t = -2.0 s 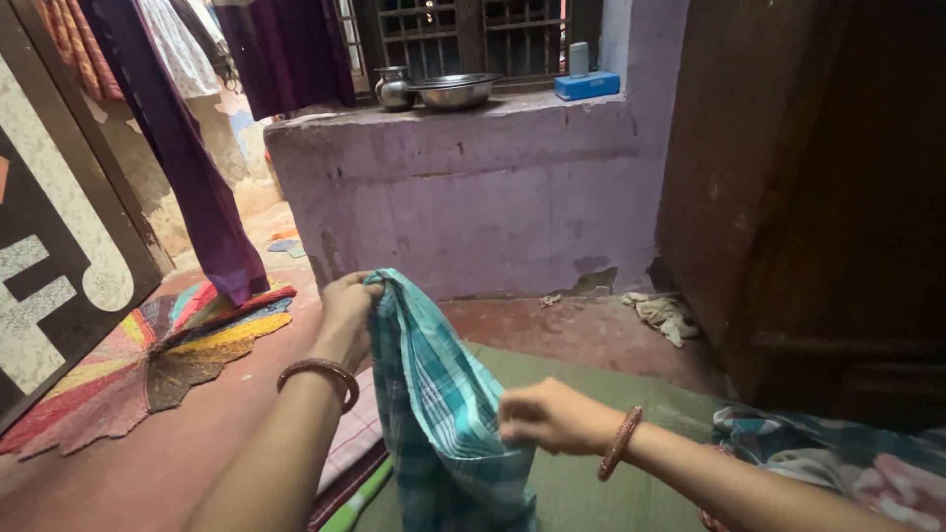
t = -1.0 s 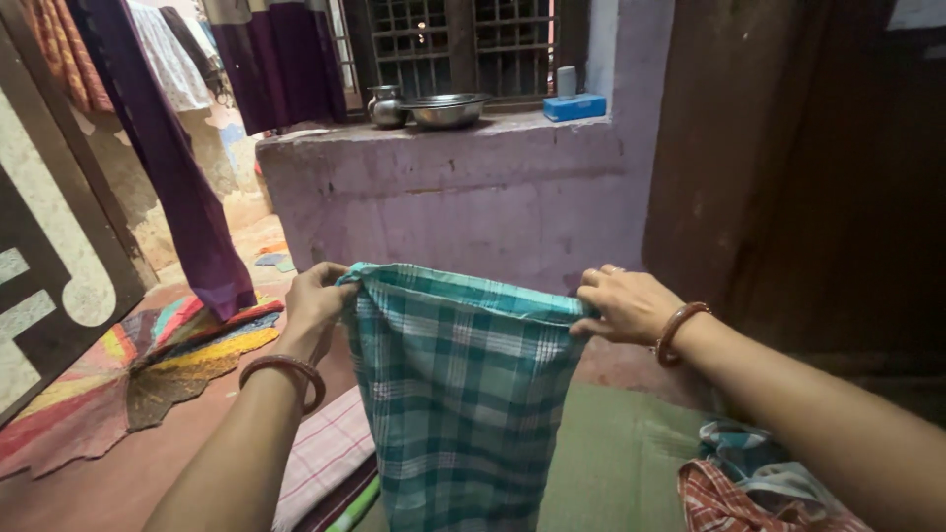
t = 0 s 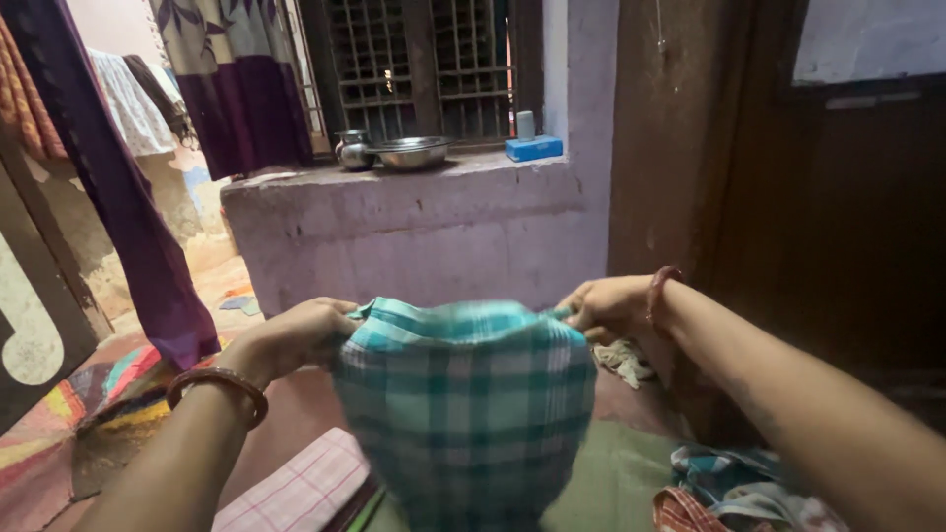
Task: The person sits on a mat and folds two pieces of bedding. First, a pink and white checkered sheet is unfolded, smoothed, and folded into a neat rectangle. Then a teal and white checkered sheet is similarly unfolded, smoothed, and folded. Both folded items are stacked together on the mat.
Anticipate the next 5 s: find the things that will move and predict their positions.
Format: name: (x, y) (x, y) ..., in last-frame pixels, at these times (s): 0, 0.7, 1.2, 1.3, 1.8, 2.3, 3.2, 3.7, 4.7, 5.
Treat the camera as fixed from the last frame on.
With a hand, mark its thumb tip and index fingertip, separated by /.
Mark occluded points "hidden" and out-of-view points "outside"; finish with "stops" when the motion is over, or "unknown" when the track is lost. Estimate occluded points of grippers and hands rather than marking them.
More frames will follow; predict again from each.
teal and white checkered sheet: (464, 414) (468, 408) (464, 399) (464, 402) (474, 417) (472, 403) (499, 487) (500, 499) (493, 513) (492, 518)
left hand: (360, 319)/(364, 319) (353, 302)/(365, 309) (337, 273)/(350, 275) (337, 269)/(349, 269) (352, 300)/(361, 312) (361, 280)/(372, 281) outside outside outside outside
right hand: (567, 322)/(550, 326) (574, 290)/(576, 291) (577, 263)/(562, 266) (576, 260)/(557, 262) (585, 300)/(583, 314) (566, 256)/(563, 257) outside outside outside outside

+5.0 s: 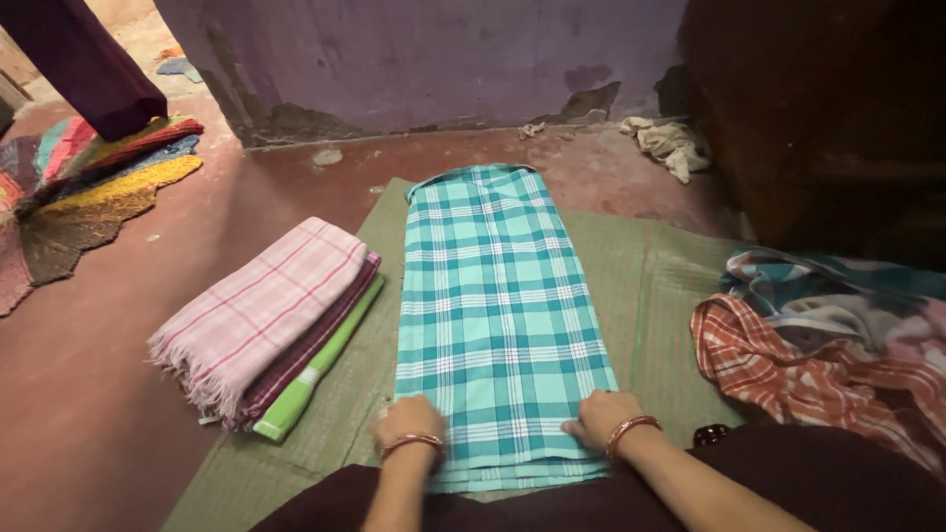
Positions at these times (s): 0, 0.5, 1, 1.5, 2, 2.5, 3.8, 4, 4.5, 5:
teal and white checkered sheet: (500, 325) (504, 322) (503, 323) (502, 326) (502, 325) (502, 326) (502, 349) (500, 345) (487, 351) (543, 302)
left hand: (428, 413)/(422, 418) (524, 435)/(509, 424) (513, 459)/(510, 455) (514, 442)/(513, 430) (516, 457)/(513, 450) (521, 459)/(514, 429) (431, 444)/(424, 431) (479, 398)/(468, 387) (504, 396)/(510, 366) (437, 388)/(451, 357)
right hand: (560, 421)/(590, 422) (545, 446)/(541, 415) (553, 471)/(541, 435) (544, 466)/(539, 426) (576, 480)/(535, 429) (549, 427)/(547, 415) (601, 401)/(615, 381) (580, 400)/(583, 366) (538, 343)/(522, 358) (678, 204)/(671, 195)

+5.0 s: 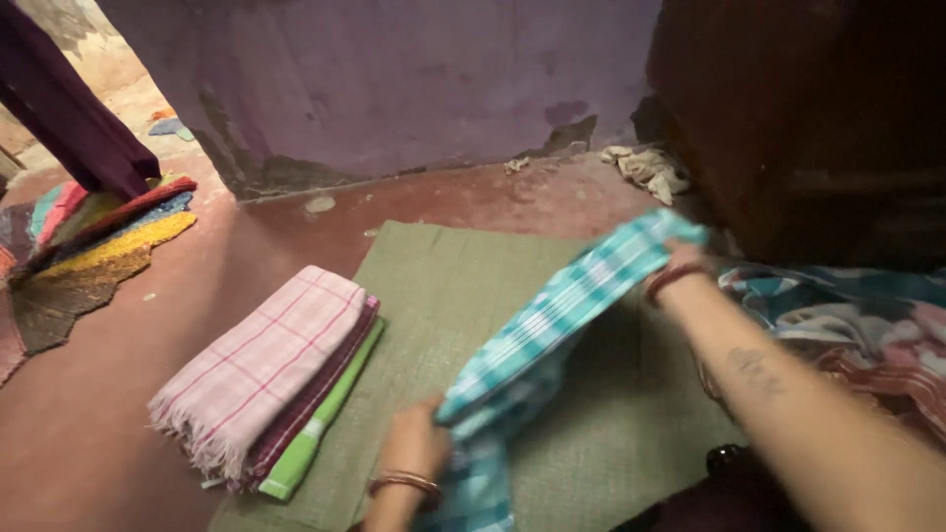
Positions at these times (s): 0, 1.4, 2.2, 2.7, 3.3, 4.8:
teal and white checkered sheet: (535, 340) (555, 389) (559, 394) (560, 395) (562, 393) (537, 431)
left hand: (436, 439)/(449, 405) (460, 418)/(440, 410) (492, 430)/(486, 425) (471, 414)/(472, 429) (467, 438)/(475, 411) (506, 457)/(518, 436)
right hand: (657, 233)/(650, 224) (516, 454)/(509, 438) (526, 455)/(510, 428) (519, 452)/(510, 433) (526, 438)/(526, 409) (557, 383)/(563, 384)

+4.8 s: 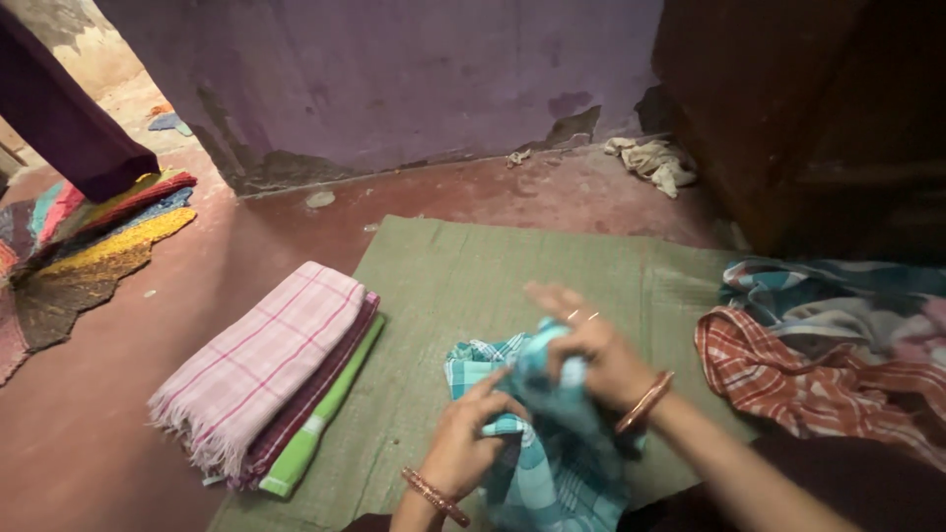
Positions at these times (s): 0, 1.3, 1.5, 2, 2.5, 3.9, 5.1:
teal and white checkered sheet: (540, 421) (516, 430) (514, 434) (477, 367) (539, 350) (503, 391) (495, 371)
left hand: (508, 447)/(520, 427) (487, 410)/(495, 354) (481, 409)/(505, 356) (386, 327)/(385, 298) (382, 370)/(387, 333) (357, 281)/(362, 284) (459, 438)/(463, 418)
right hand: (560, 373)/(566, 374) (524, 391)/(508, 359) (518, 389)/(496, 363) (581, 381)/(578, 378) (658, 233)/(603, 227) (660, 233)/(619, 237) (591, 415)/(578, 403)

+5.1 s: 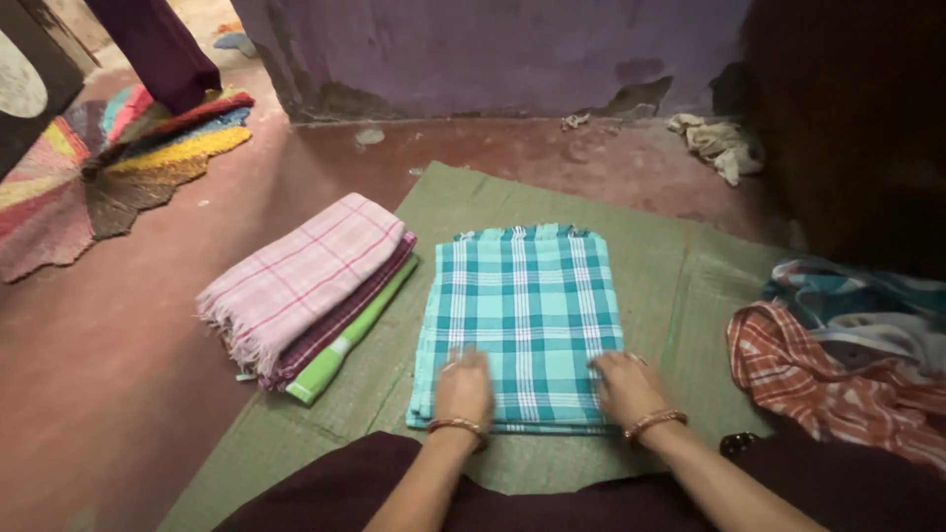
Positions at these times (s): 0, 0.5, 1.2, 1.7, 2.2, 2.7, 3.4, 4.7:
left hand: (478, 378)/(484, 362) (549, 379)/(539, 345) (523, 360)/(493, 336) (543, 366)/(536, 332) (563, 349)/(556, 317) (564, 305)/(562, 289) (557, 269)/(559, 254) (504, 289)/(471, 274)
right hand: (605, 381)/(594, 368) (555, 387)/(554, 349) (558, 361)/(558, 328) (570, 363)/(559, 330) (571, 341)/(578, 310) (571, 296)/(570, 282) (571, 265)/(569, 252) (571, 297)/(581, 267)

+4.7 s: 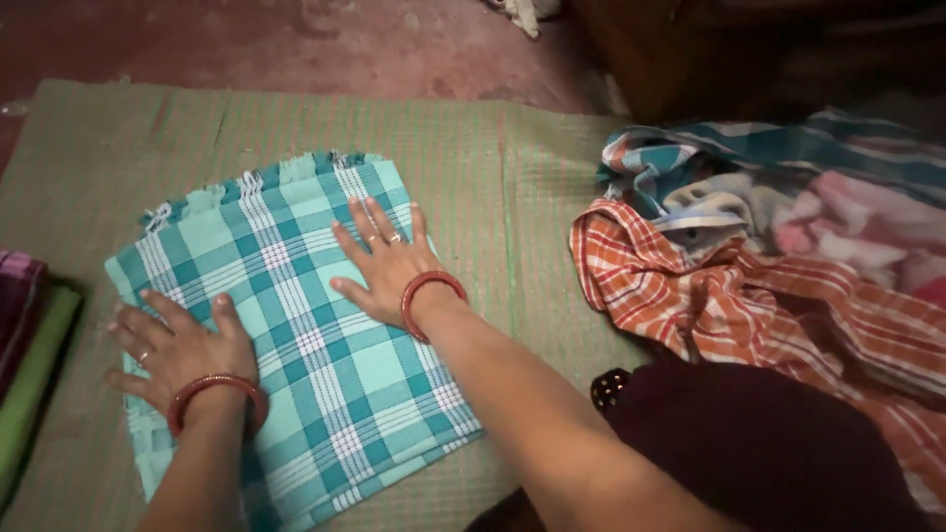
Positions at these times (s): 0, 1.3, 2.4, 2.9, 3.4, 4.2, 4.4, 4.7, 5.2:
teal and white checkered sheet: (293, 337) (293, 337) (273, 350) (255, 425) (296, 434) (304, 457) (267, 396) (296, 426) (281, 429)
left hand: (219, 300)/(141, 293) (205, 499)/(156, 500) outside/(188, 491) outside/(18, 500) outside outside outside/(103, 507) outside outside
right hand: (338, 280)/(341, 220) (404, 443)/(391, 377) (437, 412)/(416, 394) (456, 324)/(437, 328) (431, 411)/(436, 379) (447, 452)/(444, 412) (431, 373)/(435, 345) (424, 401)/(425, 354) (421, 387)/(436, 339)

